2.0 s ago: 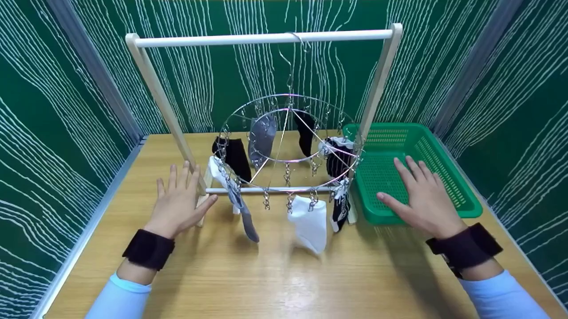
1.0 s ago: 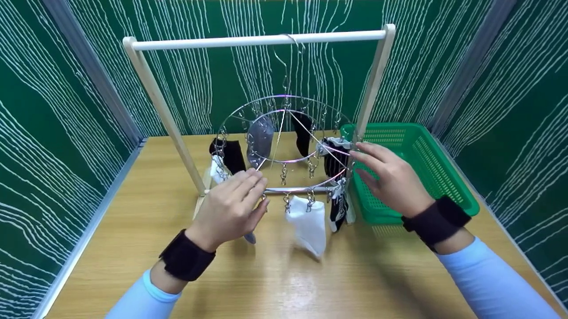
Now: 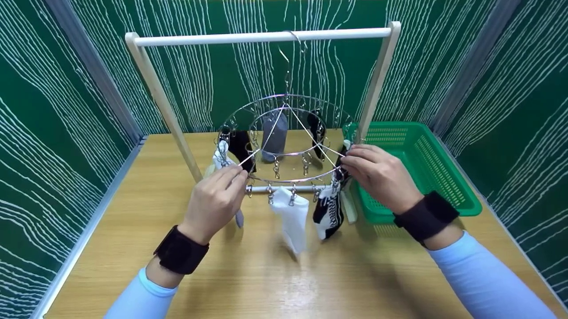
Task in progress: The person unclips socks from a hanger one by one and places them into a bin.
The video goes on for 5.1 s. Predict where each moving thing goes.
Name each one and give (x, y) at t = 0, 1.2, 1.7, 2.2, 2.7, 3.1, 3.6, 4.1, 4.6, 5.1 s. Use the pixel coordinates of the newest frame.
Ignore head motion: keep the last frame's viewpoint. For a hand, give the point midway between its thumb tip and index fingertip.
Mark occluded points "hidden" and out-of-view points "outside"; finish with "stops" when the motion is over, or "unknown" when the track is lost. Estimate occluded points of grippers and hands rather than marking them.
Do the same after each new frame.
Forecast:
plain white sock: (292, 217) (292, 217) (292, 217) (292, 217) (292, 217) (292, 217) (294, 219) (296, 220) (293, 231) (312, 245)
left hand: (259, 174) (300, 191) stops
right hand: (355, 162) (347, 163) (348, 165) (351, 172) (336, 208) (318, 227) (307, 224) (310, 226) (310, 234) (321, 232)

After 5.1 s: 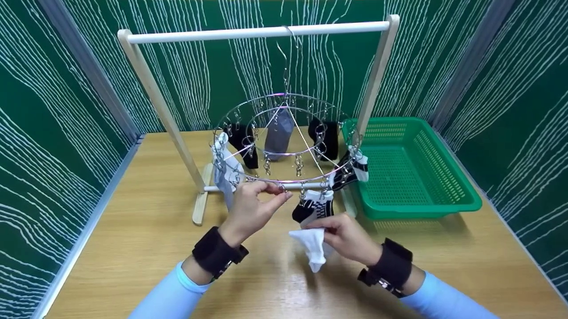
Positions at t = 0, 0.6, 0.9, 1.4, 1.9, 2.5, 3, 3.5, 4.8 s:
plain white sock: (311, 246) (346, 219) (368, 201) (402, 161) (411, 142) (393, 162) (378, 185) hidden (378, 197)
right hand: (321, 230) (356, 204) (381, 184) (420, 144) (426, 125) (405, 147) (388, 169) unknown

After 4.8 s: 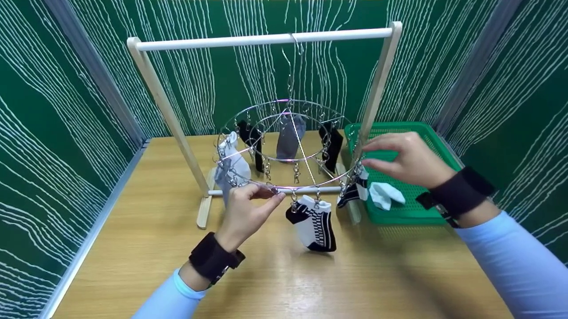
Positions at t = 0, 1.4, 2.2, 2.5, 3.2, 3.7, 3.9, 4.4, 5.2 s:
left hand: (292, 193) (268, 192) (297, 199) (303, 197) (304, 199) (303, 195) stops
right hand: (374, 157) (357, 172) (347, 173) (346, 173) (346, 174) (346, 173) (346, 173) (354, 181) (328, 216)

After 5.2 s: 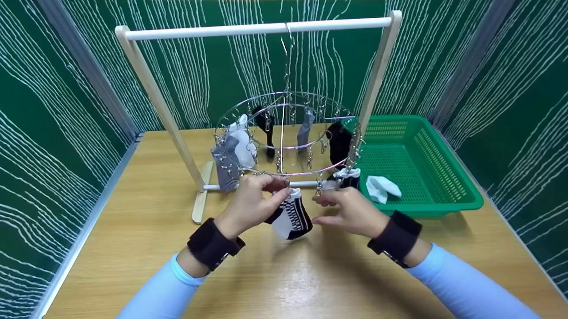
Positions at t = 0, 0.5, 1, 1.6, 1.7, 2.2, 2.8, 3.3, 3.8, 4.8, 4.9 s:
black and white checkered sock: (290, 216) (290, 215) (293, 217) (296, 221) (297, 222) (318, 240) (360, 209) (392, 173) (403, 137) (386, 178) (387, 183)
right hand: (325, 210) (308, 219) (306, 219) (315, 225) (317, 226) (333, 219) (372, 189) (406, 151) (420, 122) (394, 170) (394, 175)

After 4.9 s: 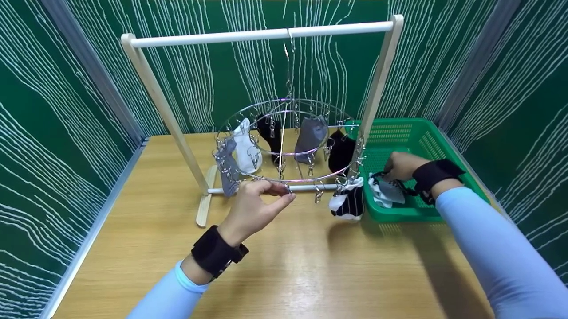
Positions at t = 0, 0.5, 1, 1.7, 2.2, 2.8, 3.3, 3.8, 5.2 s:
left hand: (302, 194) (301, 194) (301, 193) (298, 193) (292, 194) (307, 171) (287, 170) (271, 161) (269, 172)
right hand: (398, 179) (396, 163) (395, 139) (371, 153) (367, 155) (364, 155) (356, 161) (344, 167) (334, 170)

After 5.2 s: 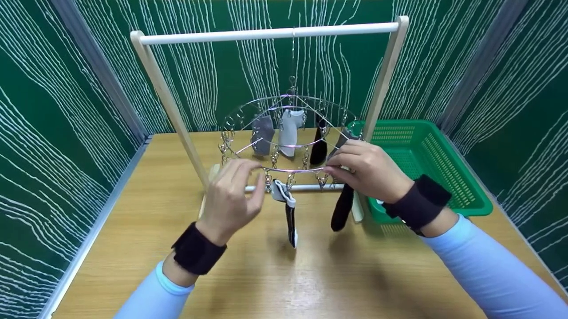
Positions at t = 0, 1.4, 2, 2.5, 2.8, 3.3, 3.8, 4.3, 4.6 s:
black sock with white stripes: (289, 212) (289, 212) (289, 212) (289, 212) (289, 212) (304, 210) (304, 211) (306, 213) (314, 225)
left hand: (273, 170) (306, 188) stops
right hand: (337, 169) (336, 170) (340, 175) (335, 199) (327, 207) (309, 211) (312, 211) (314, 215) (319, 214)

